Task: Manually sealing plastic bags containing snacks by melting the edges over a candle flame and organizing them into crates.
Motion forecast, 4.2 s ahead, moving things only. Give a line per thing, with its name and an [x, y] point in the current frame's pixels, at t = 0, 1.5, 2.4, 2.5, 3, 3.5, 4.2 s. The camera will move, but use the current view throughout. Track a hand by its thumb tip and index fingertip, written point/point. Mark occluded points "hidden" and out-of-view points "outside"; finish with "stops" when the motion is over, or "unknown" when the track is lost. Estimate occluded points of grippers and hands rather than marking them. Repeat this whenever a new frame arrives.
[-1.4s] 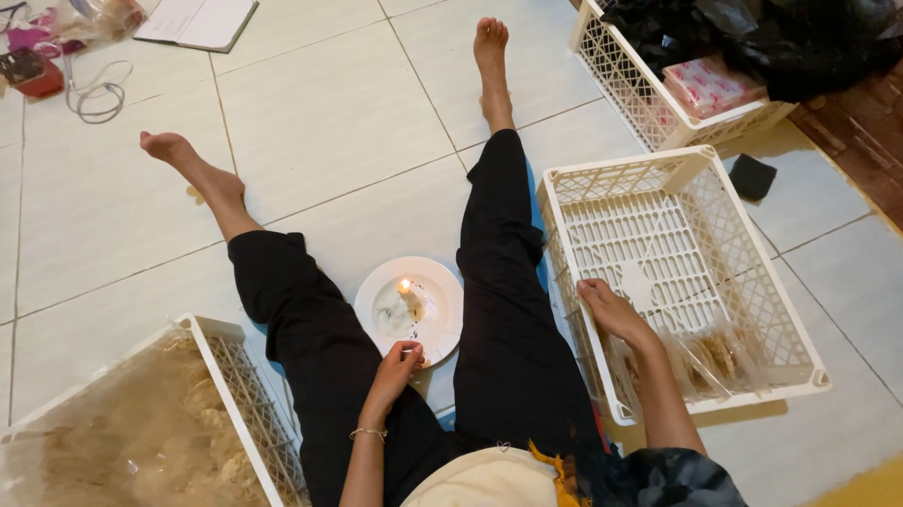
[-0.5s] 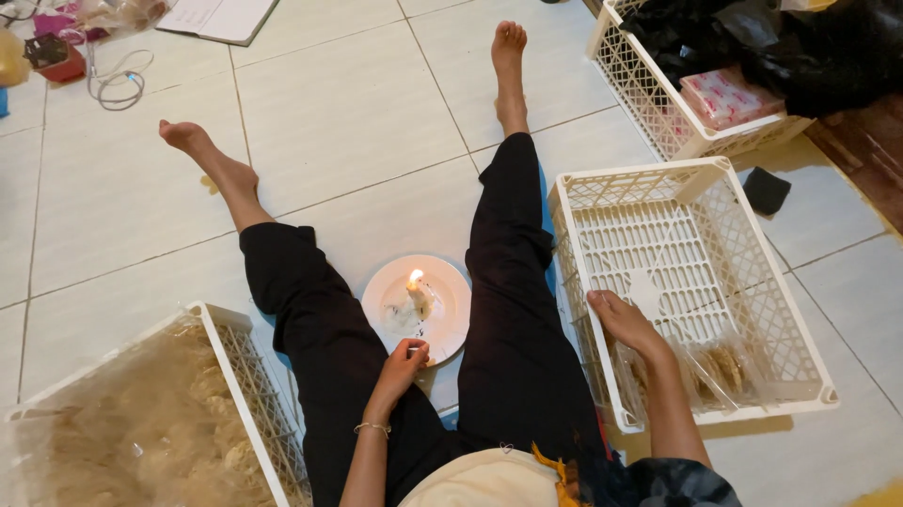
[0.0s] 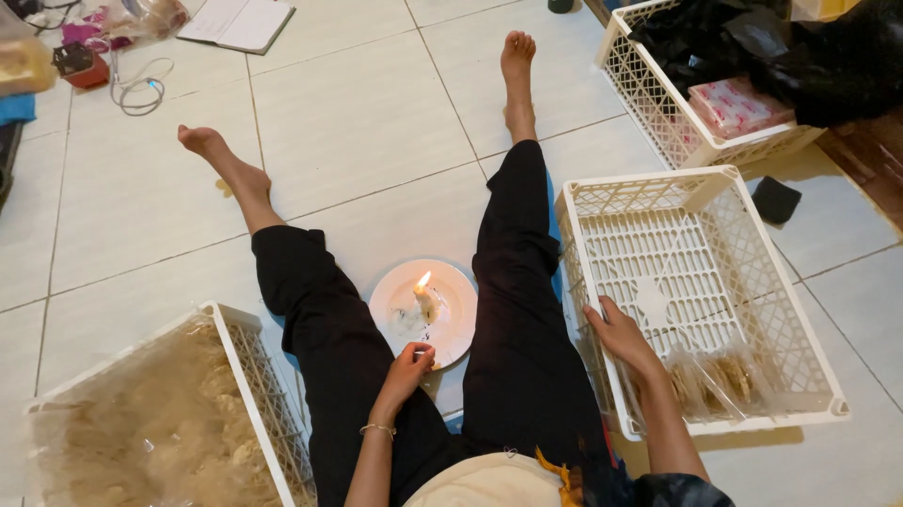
left hand: [434, 350]/[432, 350] [440, 353]/[436, 353] [438, 350]/[435, 347] [434, 348]/[432, 346] [385, 368]/[387, 358] [266, 416]/[270, 402] outside
right hand: [584, 304]/[594, 298] [602, 298]/[610, 285] [503, 314]/[504, 277] [485, 319]/[480, 306] [439, 354]/[437, 354] [438, 363]/[437, 360] [444, 363]/[444, 359]

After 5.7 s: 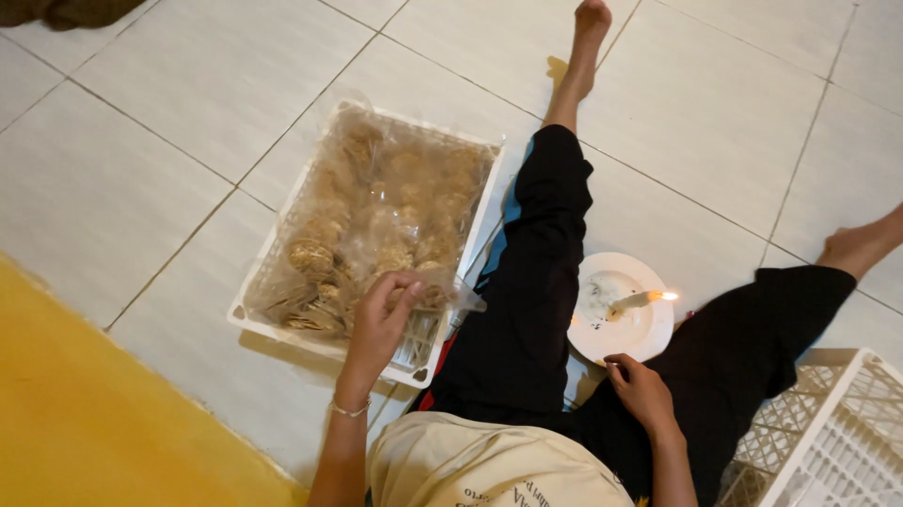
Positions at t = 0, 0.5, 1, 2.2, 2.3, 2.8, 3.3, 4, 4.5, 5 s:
clear plastic bag of round crackers: [435, 289] [630, 345] [622, 362] [627, 369] [626, 371] [630, 369] [625, 336] [626, 340] [633, 338] [618, 336]
left hand: [421, 290]/[426, 288] [602, 328]/[606, 330] [630, 325]/[631, 336] [622, 401]/[621, 357] [623, 401]/[620, 359] [635, 404]/[627, 360] [651, 381]/[624, 320] [645, 358]/[628, 317] [641, 324]/[628, 314] [605, 327]/[610, 313]
right hand: [611, 369]/[609, 366] [613, 374]/[607, 360] [614, 387]/[623, 369] [661, 361]/[662, 347] [669, 358]/[670, 348] [688, 373]/[686, 355] [589, 373]/[650, 325] [591, 370]/[651, 328] [608, 369]/[659, 331] [600, 367]/[647, 331]

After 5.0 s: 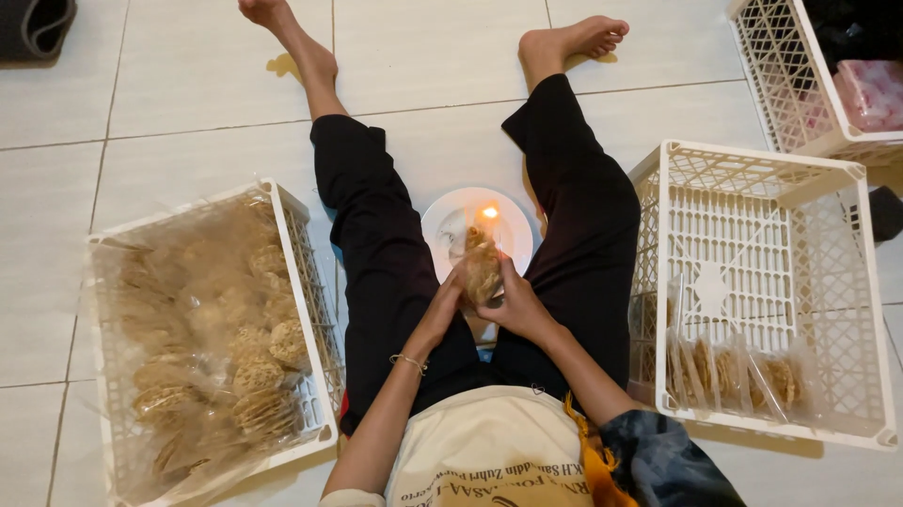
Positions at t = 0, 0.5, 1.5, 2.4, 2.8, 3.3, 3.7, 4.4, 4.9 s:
clear plastic bag of round crackers: [481, 269] [482, 267] [481, 291] [495, 289] [496, 286] [493, 290] [494, 290] [497, 287] [462, 255]
left hand: [462, 271]/[467, 253] [467, 276]/[471, 255] [459, 261]/[485, 262] [504, 313]/[495, 279] [502, 309]/[492, 272] [501, 308]/[488, 273] [505, 314]/[494, 275] [503, 320]/[490, 277] [480, 283]/[458, 253]
right hand: [478, 307]/[493, 251] [482, 304]/[491, 254] [499, 267]/[497, 250] [522, 254]/[527, 250] [517, 257]/[520, 251] [522, 251]/[523, 251] [507, 261]/[511, 236] [542, 245]/[533, 238] [472, 297]/[490, 238]

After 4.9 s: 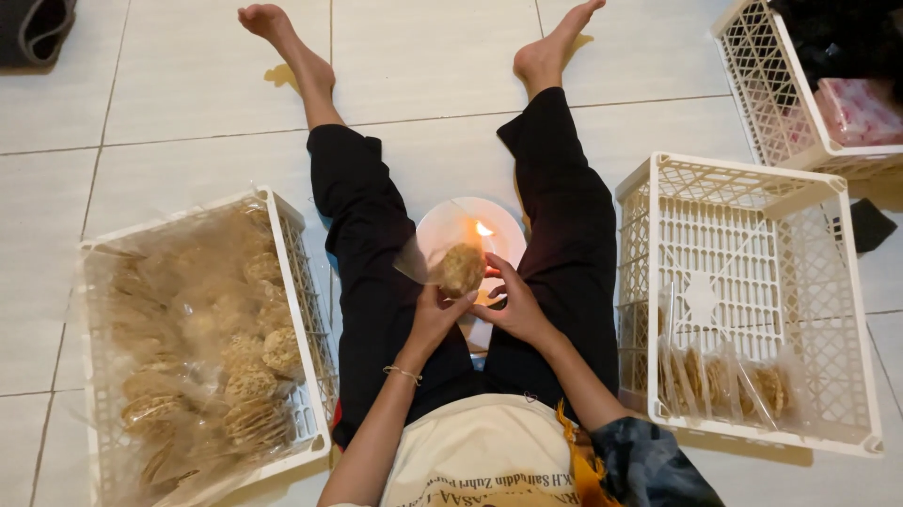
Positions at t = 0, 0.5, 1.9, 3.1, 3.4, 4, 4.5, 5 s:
clear plastic bag of round crackers: [457, 269] [471, 282] [469, 283] [472, 285] [473, 282] [480, 287] [475, 287] [472, 286]
left hand: [474, 298]/[453, 268] [488, 306]/[462, 251] [489, 304]/[461, 258] [488, 303]/[461, 255] [457, 287]/[458, 256] [463, 288]/[468, 259] [459, 286]/[459, 261] [477, 291]/[466, 264]
right hand: [466, 311]/[484, 252] [470, 312]/[480, 271] [471, 305]/[477, 253] [468, 314]/[474, 264] [466, 319]/[469, 273] [467, 323]/[475, 280] [465, 318]/[471, 270] [472, 316]/[471, 263]

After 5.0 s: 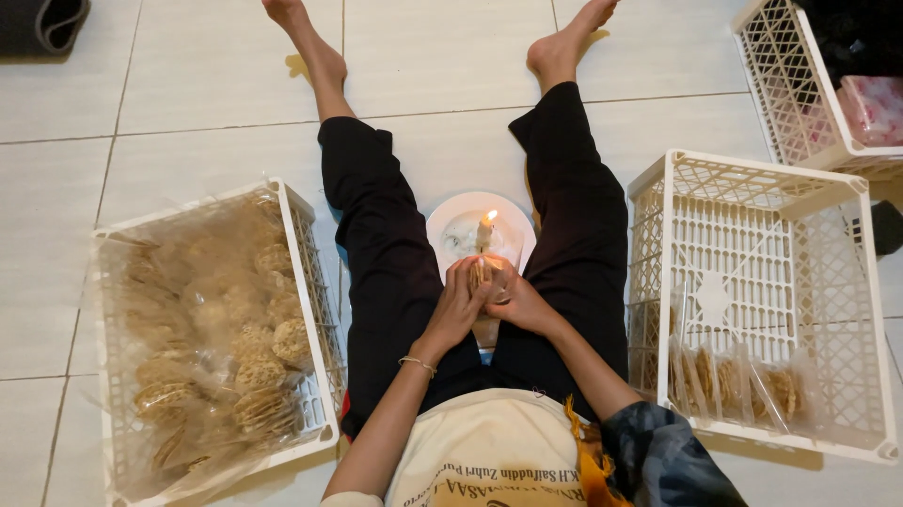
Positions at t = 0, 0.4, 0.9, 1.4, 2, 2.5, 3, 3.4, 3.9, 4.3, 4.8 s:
clear plastic bag of round crackers: [484, 279] [476, 285] [487, 291] [488, 291] [490, 297] [487, 293] [484, 302] [484, 301] [486, 289] [491, 287] [485, 302]
left hand: [489, 284]/[478, 256] [497, 292]/[467, 270] [508, 316]/[480, 281] [503, 312]/[487, 294] [499, 314]/[487, 287] [503, 317]/[492, 290] [491, 310]/[486, 291] [491, 310]/[486, 289] [495, 302]/[488, 280] [472, 279]/[471, 278] [457, 274]/[463, 275]
right hand: [483, 310]/[483, 256] [486, 298]/[484, 254] [513, 259]/[501, 261] [515, 270]/[515, 256] [513, 277]/[522, 290] [490, 266]/[501, 272] [519, 256]/[517, 237] [528, 242]/[529, 240] [514, 259]/[507, 264] [510, 266]/[499, 263] [505, 270]/[500, 267]

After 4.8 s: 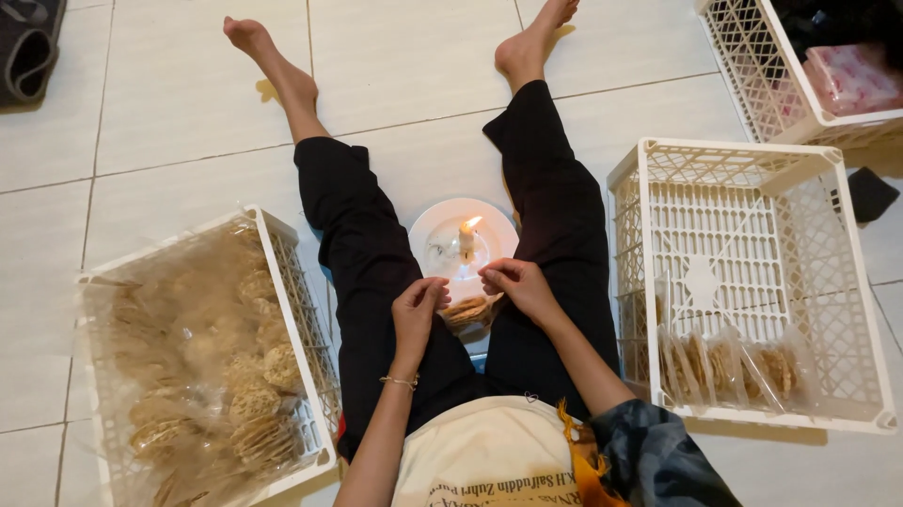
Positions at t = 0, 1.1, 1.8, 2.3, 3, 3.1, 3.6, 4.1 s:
left hand: [439, 282]/[445, 282] [437, 278]/[439, 274] [441, 282]/[441, 282] [445, 279]/[446, 272] [477, 281]/[469, 289] stops

